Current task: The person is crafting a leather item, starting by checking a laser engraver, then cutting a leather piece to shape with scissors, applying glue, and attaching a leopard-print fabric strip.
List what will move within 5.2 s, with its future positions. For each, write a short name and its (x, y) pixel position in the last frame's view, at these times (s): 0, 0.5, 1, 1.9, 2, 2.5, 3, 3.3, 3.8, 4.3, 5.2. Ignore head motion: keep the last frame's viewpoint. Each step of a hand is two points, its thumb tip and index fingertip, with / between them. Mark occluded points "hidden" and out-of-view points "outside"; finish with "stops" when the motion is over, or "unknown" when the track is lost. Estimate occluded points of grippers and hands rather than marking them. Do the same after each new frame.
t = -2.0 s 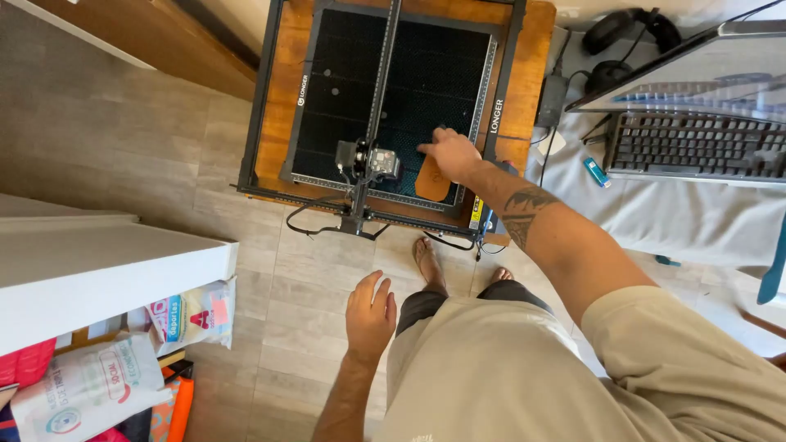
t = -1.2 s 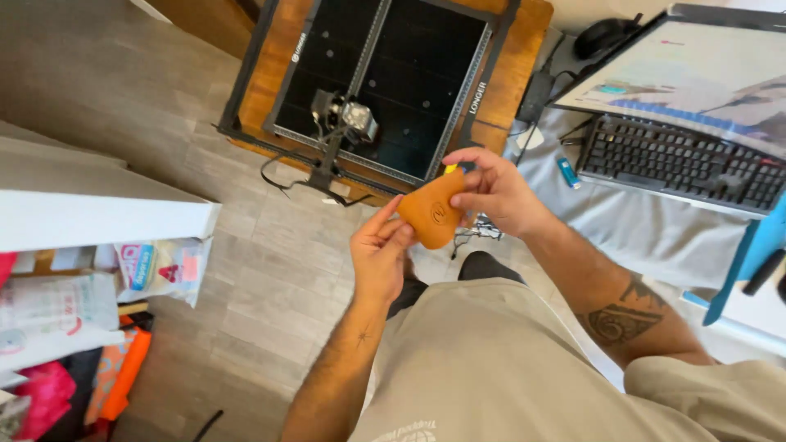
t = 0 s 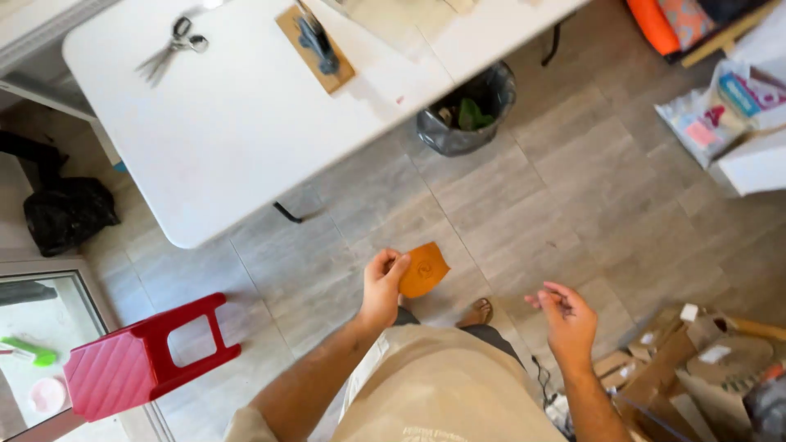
tan leather piece with round logo: (422, 270) (303, 210) (240, 214) (70, 137) (25, 106) outside outside outside outside outside outside
large metal scissors: (174, 47) (174, 47) (174, 47) (175, 69) (159, 68) (160, 68) (83, 40) (40, 31) (43, 35) (60, 39) (19, 19)
left hand: (406, 257)/(400, 267) (278, 218)/(283, 222) (227, 223)/(225, 216) (63, 146)/(55, 148) (35, 112)/(3, 118) (3, 21)/outside outside outside outside outside outside
right hand: (543, 292)/(543, 286) (399, 189)/(395, 187) (227, 88)/(211, 68) (188, 100)/(185, 87) (173, 103)/(168, 87) (174, 103)/(160, 92) (87, 77)/(77, 63) (34, 60)/(43, 57) (33, 66)/(51, 61) (53, 72)/(72, 67) outside/(52, 54)

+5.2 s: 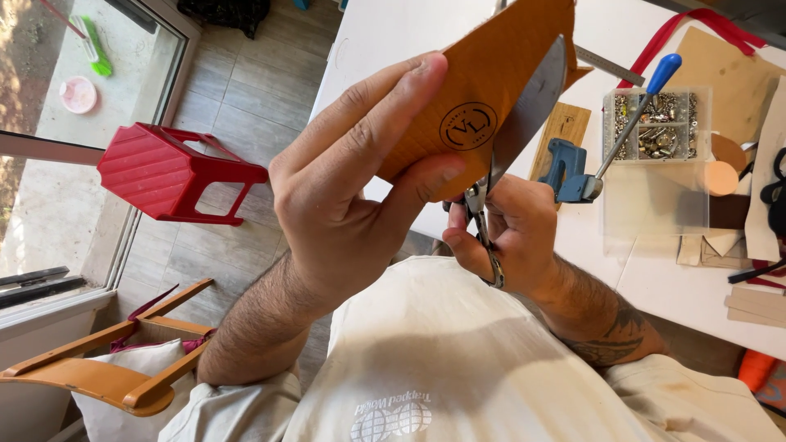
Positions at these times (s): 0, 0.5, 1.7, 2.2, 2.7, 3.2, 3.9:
left hand: (462, 146)/(427, 79) (456, 137)/(420, 70) (458, 137)/(427, 70) (445, 135)/(431, 64) (442, 130)/(435, 62) (419, 98)/(382, 45) (418, 103)/(394, 64)
right hand: (447, 227)/(460, 227) (445, 220)/(459, 221) (452, 214)/(474, 218) (462, 213)/(483, 217) (468, 217)/(469, 198) (460, 224)/(478, 224) (468, 223)/(479, 225)

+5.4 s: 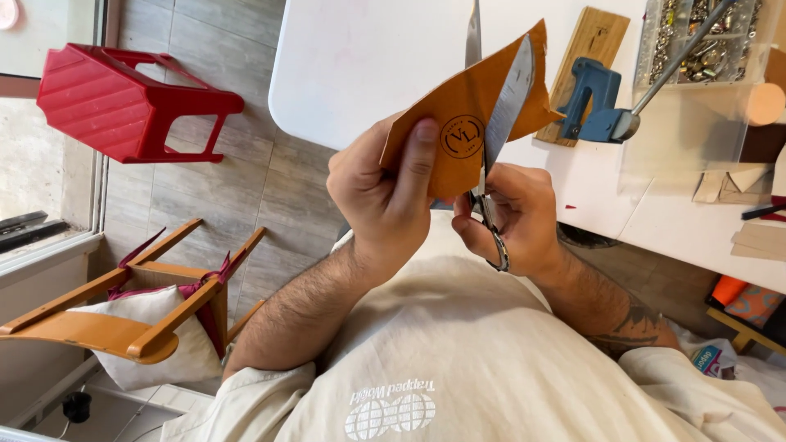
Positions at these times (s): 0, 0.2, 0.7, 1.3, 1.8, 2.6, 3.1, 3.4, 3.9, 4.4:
tan leather piece with round logo: (473, 117) (469, 126) (466, 132) (474, 132) (472, 133) (455, 133) (459, 96) (460, 101) (453, 109) (443, 114)
left hand: (423, 123)/(438, 128) (423, 133)/(434, 131) (420, 137)/(430, 140) (428, 117)/(439, 124) (430, 112)/(437, 114) (437, 104)/(419, 132) (441, 110)/(449, 154) (440, 117)/(444, 161) (440, 125)/(435, 182) (425, 130)/(421, 189)
right hand: (453, 221)/(461, 202) (450, 227)/(458, 207) (464, 226)/(474, 226) (471, 224)/(469, 208) (471, 226)/(475, 218) (470, 230)/(473, 221) (455, 218)/(458, 211) (452, 221)/(463, 211) (464, 217)/(457, 195) (461, 226)/(455, 208)

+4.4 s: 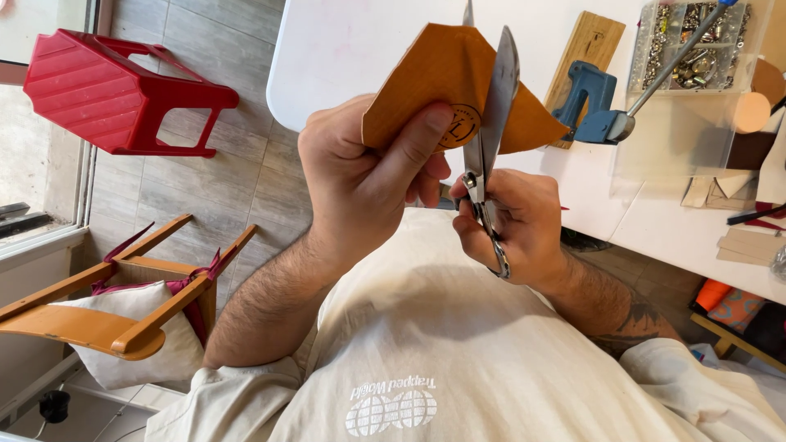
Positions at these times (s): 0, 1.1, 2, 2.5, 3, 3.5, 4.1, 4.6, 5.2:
tan leather piece with round logo: (459, 93) (446, 105) (475, 53) (479, 69) (482, 76) (482, 93) (493, 102) (490, 111) (482, 120)
large metal scissors: (475, 179) (483, 194) (480, 175) (483, 164) (485, 169) (486, 184) (492, 194) (489, 187) (488, 195)
left hand: (441, 109)/(432, 171) (440, 128)/(404, 175) (458, 88)/(452, 122) (461, 97)/(445, 140) (463, 103)/(446, 147) (460, 121)/(421, 168) (469, 135)/(415, 180) (470, 139)/(434, 186) (460, 145)/(426, 188)
right hand: (466, 216)/(460, 198) (475, 229)/(477, 219) (470, 216)/(465, 199) (477, 207)/(479, 202) (475, 208)/(471, 192) (478, 220)/(479, 211) (478, 232)/(475, 211) (477, 226)/(472, 205) (481, 228)/(481, 219)

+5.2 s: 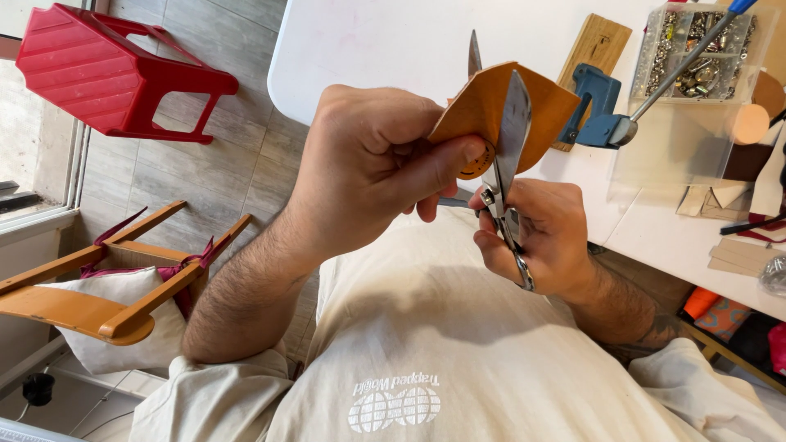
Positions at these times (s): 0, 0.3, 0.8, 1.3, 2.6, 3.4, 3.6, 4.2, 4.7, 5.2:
tan leather piece with round logo: (499, 117) (491, 120) (498, 129) (502, 103) (509, 106) (496, 118) (495, 124) (482, 134) (481, 139) (508, 104)
large metal scissors: (494, 194) (493, 196) (490, 201) (493, 193) (485, 178) (484, 189) (484, 190) (483, 197) (484, 203) (473, 185)
left hand: (475, 141)/(438, 183) (473, 145)/(436, 181) (468, 153)/(418, 183) (466, 160)/(465, 146) (481, 121)/(469, 149) (472, 130)/(454, 158) (469, 136)/(450, 164) (457, 143)/(446, 166) (458, 151)/(435, 178) (475, 127)/(472, 122)
right hand: (485, 227)/(486, 217) (484, 228)/(487, 217) (482, 233)/(482, 219) (482, 229)/(477, 215) (474, 220)/(475, 217) (474, 225)/(471, 210) (474, 227)/(484, 227) (479, 233)/(477, 221) (481, 237)/(478, 222) (461, 218)/(465, 208)

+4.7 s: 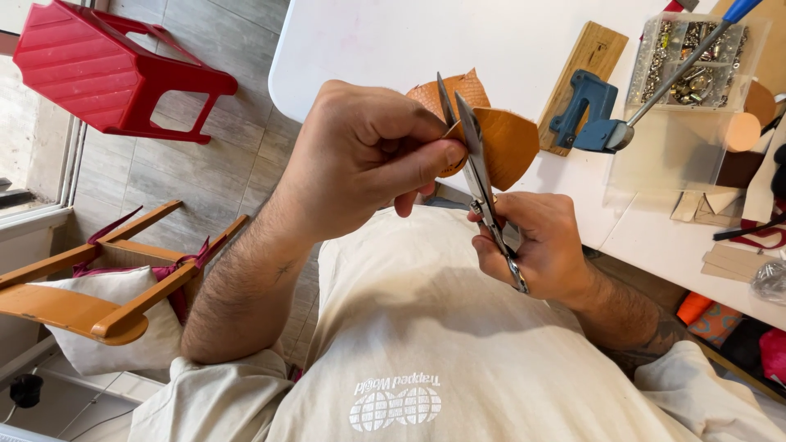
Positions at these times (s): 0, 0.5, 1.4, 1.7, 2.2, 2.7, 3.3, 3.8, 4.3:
tan leather piece with round logo: (484, 135) (511, 100) (512, 115) (510, 114) (501, 119) (501, 118) (501, 116) (492, 119) (480, 124)
large metal scissors: (484, 201) (473, 183) (483, 177) (480, 180) (481, 187) (480, 188) (483, 174) (482, 182) (482, 189)
left hand: (461, 147)/(438, 174) (478, 122)/(475, 118) (485, 118)/(483, 139) (487, 117)/(481, 137) (484, 124)/(472, 143) (482, 122)/(470, 147) (486, 120)/(475, 148) (481, 127)/(469, 149) (471, 137)/(462, 155)
right hand: (481, 236)/(477, 221) (461, 217)/(465, 206) (464, 216)/(468, 211) (468, 216)/(474, 213) (470, 222)/(469, 209) (472, 226)/(464, 207) (466, 205)/(473, 205) (474, 219)/(477, 213) (473, 224)/(473, 210)

